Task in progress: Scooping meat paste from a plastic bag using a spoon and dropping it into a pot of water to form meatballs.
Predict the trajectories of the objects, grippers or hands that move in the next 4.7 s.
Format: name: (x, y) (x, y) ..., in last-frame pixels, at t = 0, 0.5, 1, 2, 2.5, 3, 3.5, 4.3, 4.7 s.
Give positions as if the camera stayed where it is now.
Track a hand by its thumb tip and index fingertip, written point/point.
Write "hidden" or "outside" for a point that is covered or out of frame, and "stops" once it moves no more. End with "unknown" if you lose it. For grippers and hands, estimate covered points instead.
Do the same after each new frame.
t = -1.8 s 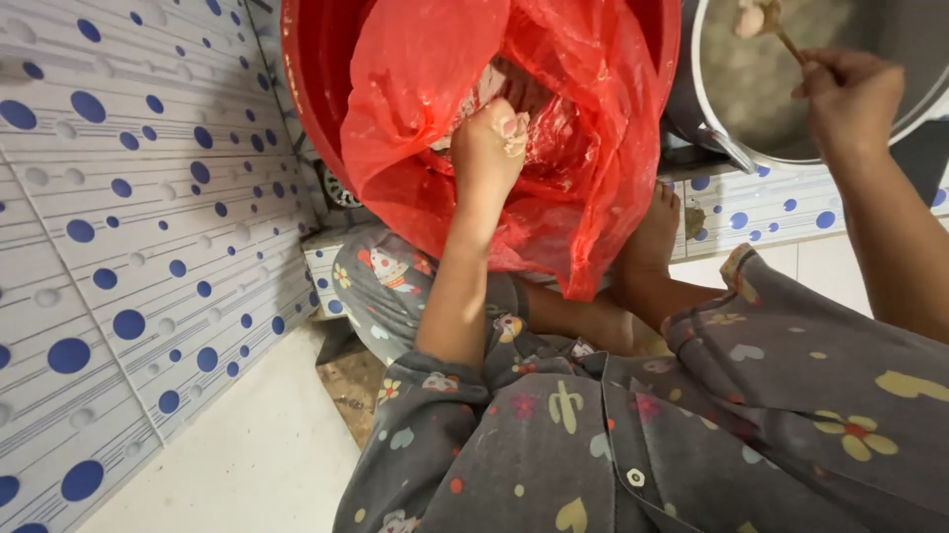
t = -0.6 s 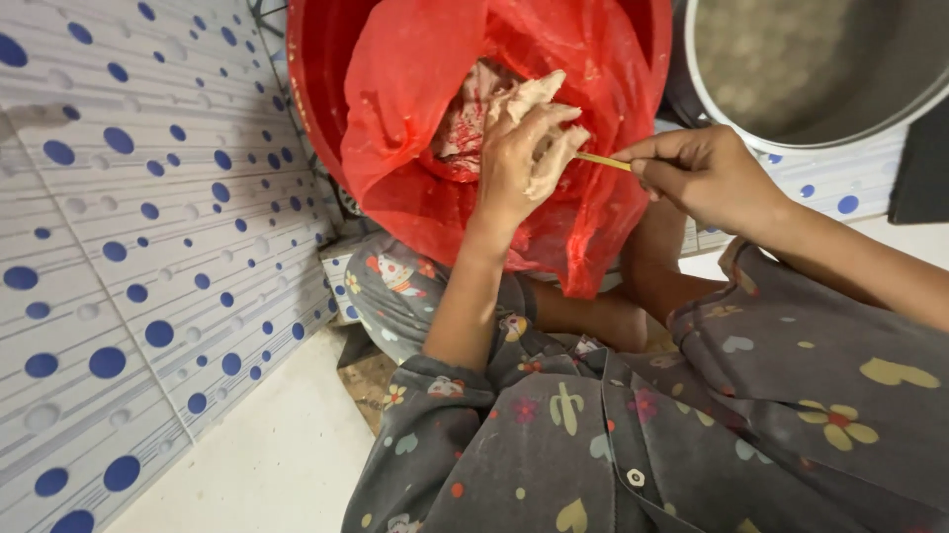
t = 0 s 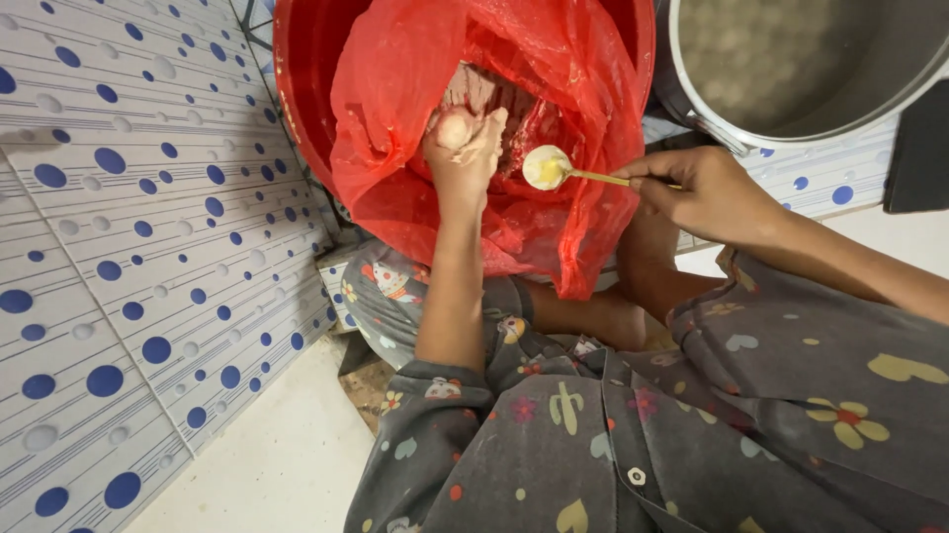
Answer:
gold metal spoon: (578, 173) (588, 154) (599, 145) (603, 143) (603, 144) (603, 145) (603, 138) (546, 116) (540, 127)
handful of pink meat paste: (474, 138) (477, 135) (479, 145) (481, 138) (492, 150) (494, 135) (491, 151) (518, 159) (527, 161)
pale pink meatball: (454, 130) (459, 128) (465, 125) (474, 133) (478, 137) (484, 135) (478, 135) (499, 142) (511, 131)
left hand: (497, 113)/(476, 121) (499, 107)/(493, 111) (519, 123)/(488, 129) (491, 117)/(501, 136) (521, 127)/(498, 153) (536, 135)/(514, 113) (530, 142)/(507, 152) (551, 145)/(543, 143) (559, 137)/(549, 133)
right hand: (643, 183)/(611, 180) (653, 173)/(631, 165) (660, 165)/(640, 160) (662, 161)/(642, 155) (663, 163)/(642, 151) (661, 163)/(642, 155) (663, 159)/(647, 151) (644, 152)/(599, 132) (622, 160)/(588, 141)

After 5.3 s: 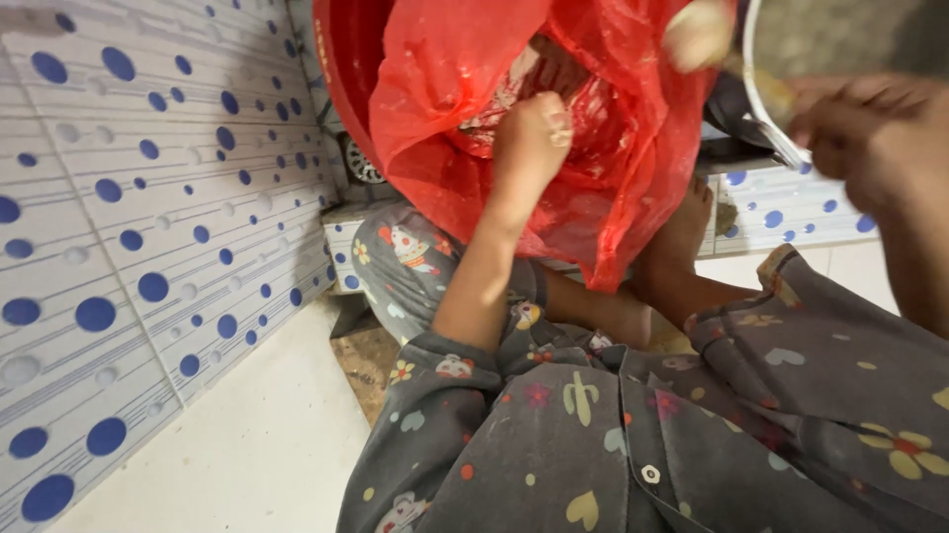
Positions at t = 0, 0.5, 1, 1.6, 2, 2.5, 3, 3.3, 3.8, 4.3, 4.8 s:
gold metal spoon: (744, 71) (858, 38) (654, 86) (650, 102) (636, 118) (633, 117) (631, 161) (635, 159) (636, 181) (656, 164) (656, 167)
handful of pink meat paste: (556, 126) (552, 124) (566, 102) (565, 99) (556, 87) (568, 126) (601, 109) (580, 125) (523, 121) (509, 101) (518, 128)
left hand: (557, 119)/(557, 129) (563, 117)/(550, 134) (590, 93)/(573, 65) (568, 93)/(559, 57) (563, 91)/(557, 53) (571, 56)/(577, 114) (631, 116)/(627, 120) (590, 109)/(595, 105) (546, 88)/(526, 85) (522, 55)/(523, 80) (547, 99)/(530, 115)
right hand: (801, 120)/(794, 136) (884, 79)/(868, 57) (740, 133)/(700, 107) (717, 142)/(691, 131) (704, 151)/(678, 140) (725, 168)/(696, 142) (694, 177)/(666, 170) (693, 175)/(666, 171) (712, 198)/(672, 187) (726, 191)/(698, 180) (730, 191)/(699, 180)

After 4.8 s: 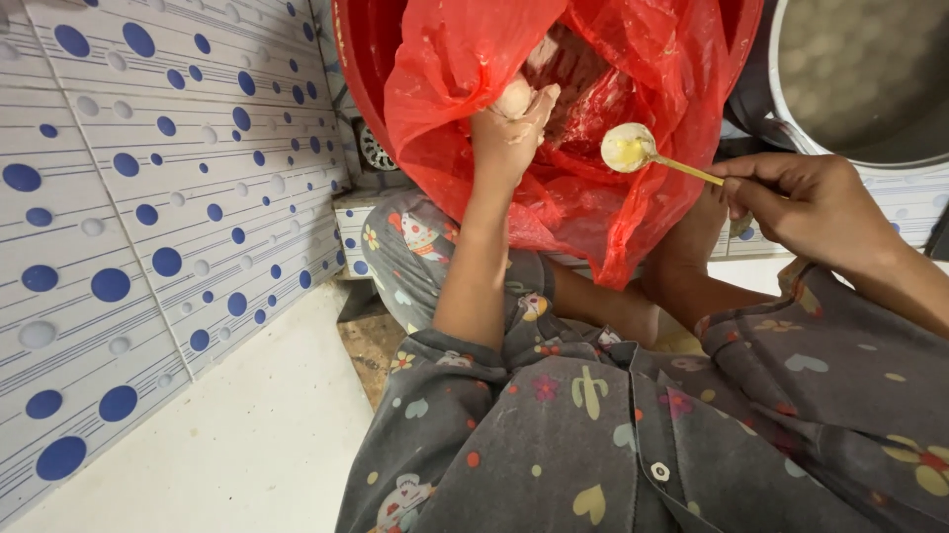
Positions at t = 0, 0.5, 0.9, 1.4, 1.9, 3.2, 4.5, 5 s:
gold metal spoon: (661, 160) (669, 160) (664, 156) (685, 108) (682, 90) (640, 128) (874, 44) (909, 25)
handful of pink meat paste: (523, 116) (543, 93) (553, 123) (564, 104) (581, 135) (589, 137) (547, 79) (576, 99)
pale pink meatball: (513, 98) (538, 97) (542, 109) (558, 104) (580, 110) (600, 121) hidden hidden
left hand: (554, 87)/(536, 103) (583, 96)/(571, 87) (587, 103)/(565, 119) (607, 122)/(588, 88) (616, 125)/(606, 113) (599, 134)/(598, 124) (567, 83)/(545, 89) (602, 75)/(582, 87)
right hand: (735, 186)/(704, 175) (742, 185)/(716, 180) (738, 181)/(709, 172) (756, 151)/(734, 134) (756, 139)/(740, 111) (712, 156)/(688, 147) (903, 78)/(893, 66) (681, 193)/(679, 191)

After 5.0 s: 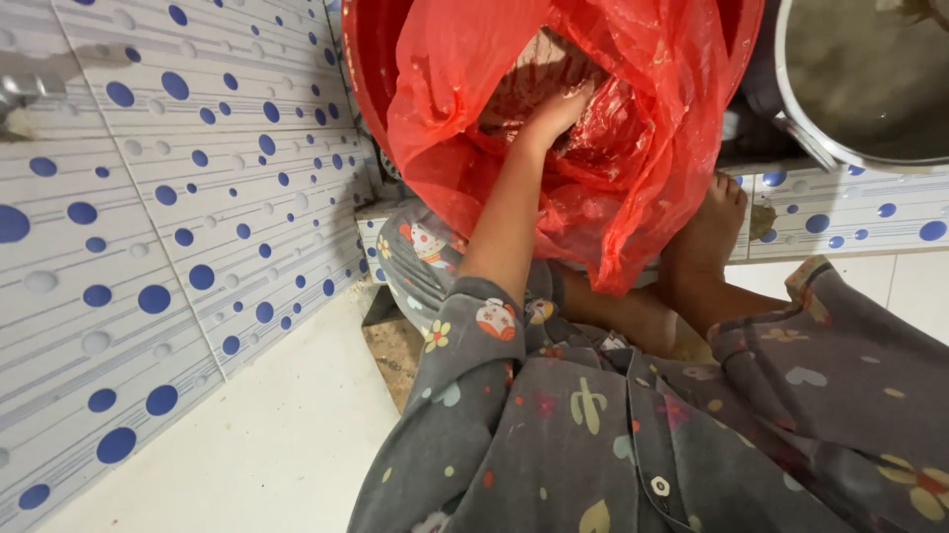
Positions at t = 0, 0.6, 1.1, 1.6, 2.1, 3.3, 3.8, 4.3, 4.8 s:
gold metal spoon: (919, 7) (925, 17) (930, 24) outside outside hidden hidden hidden outside
handful of pink meat paste: (575, 104) (587, 121) (598, 131) (574, 120) (544, 116) (519, 141) (528, 168) (555, 166) (562, 154)
pale pink meatball: hidden hidden hidden hidden hidden hidden (479, 111) (508, 109) (536, 107)
left hand: (596, 79)/(583, 91) (619, 87)/(604, 96) (642, 101)/(640, 123) (595, 94)/(596, 105) (551, 92)/(550, 69) (538, 100)/(537, 92) (553, 119)/(522, 135) (572, 113)/(577, 98) (597, 118)/(569, 117)

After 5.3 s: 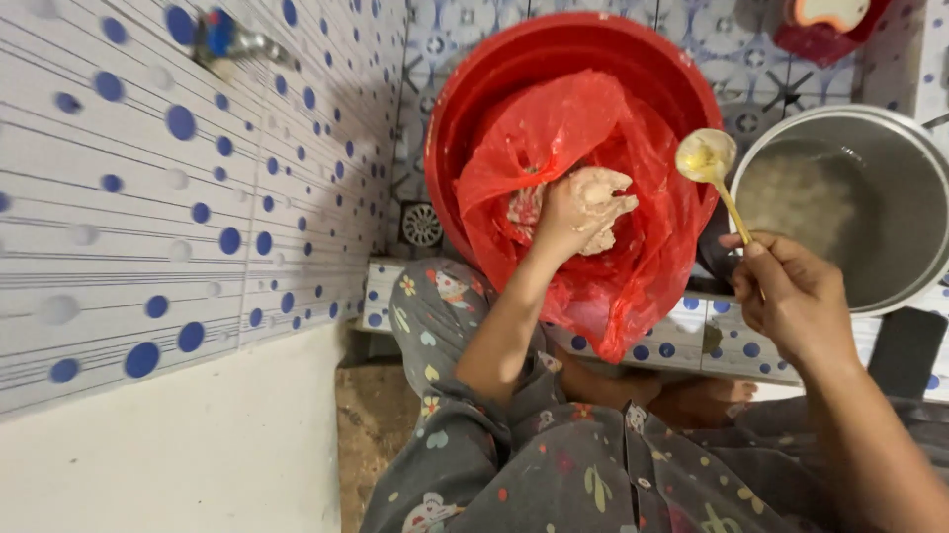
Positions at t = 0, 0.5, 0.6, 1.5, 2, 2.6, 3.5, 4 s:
gold metal spoon: (721, 187) (697, 163) (693, 168) (668, 175) (636, 183) (629, 201) (822, 187) (642, 225)
handful of pink meat paste: (598, 212) (594, 193) (599, 194) (588, 191) (598, 208) (595, 208) (577, 192) (579, 203)
left hand: (635, 203)/(629, 185) (599, 170)/(597, 187) (631, 197)/(625, 181) (623, 189)/(609, 194) (626, 207)/(623, 187) (594, 209)/(594, 193) (592, 186)/(567, 197) (561, 155)/(575, 155)
right hand: (750, 247)/(722, 245) (735, 217)/(717, 209) (733, 222)/(717, 214) (714, 228)/(700, 216) (691, 236)/(676, 215) (673, 232)/(664, 237) (844, 212)/(830, 204) (684, 255)/(666, 240)

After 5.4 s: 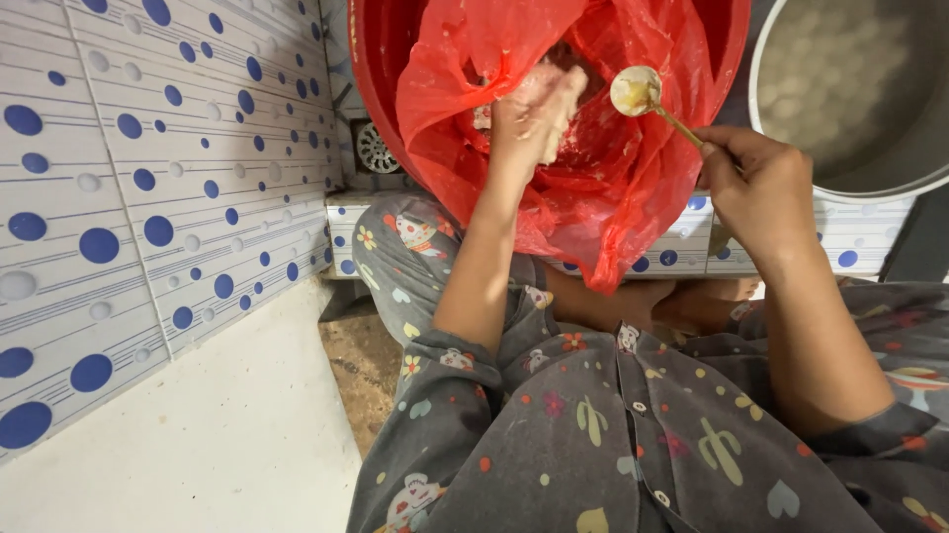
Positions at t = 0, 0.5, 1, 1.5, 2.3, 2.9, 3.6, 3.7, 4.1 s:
gold metal spoon: (660, 111) (663, 107) (663, 106) (662, 103) (663, 102) (663, 99) (636, 100) (628, 101) (603, 118)
handful of pink meat paste: (549, 111) (553, 119) (552, 118) (558, 119) (557, 125) (556, 129) (564, 129) (565, 132) (573, 139)
pale pink meatball: hidden (543, 96) (548, 99) (550, 88) (547, 90) (551, 102) (559, 105) stops
left hand: (570, 85)/(573, 79) (578, 104)/(564, 88) (591, 104)/(580, 85) (564, 85)/(566, 76) (584, 103)/(572, 101) (592, 108)/(573, 104) (608, 118)/(588, 99) (607, 121)/(586, 109) (607, 120)/(602, 104)
right hand: (712, 150)/(693, 135) (716, 149)/(694, 134) (714, 145)/(695, 132) (717, 145)/(695, 133) (717, 142)/(697, 129) (717, 140)/(699, 127) (697, 163)/(678, 136) (692, 165)/(669, 136) (659, 176)/(636, 150)

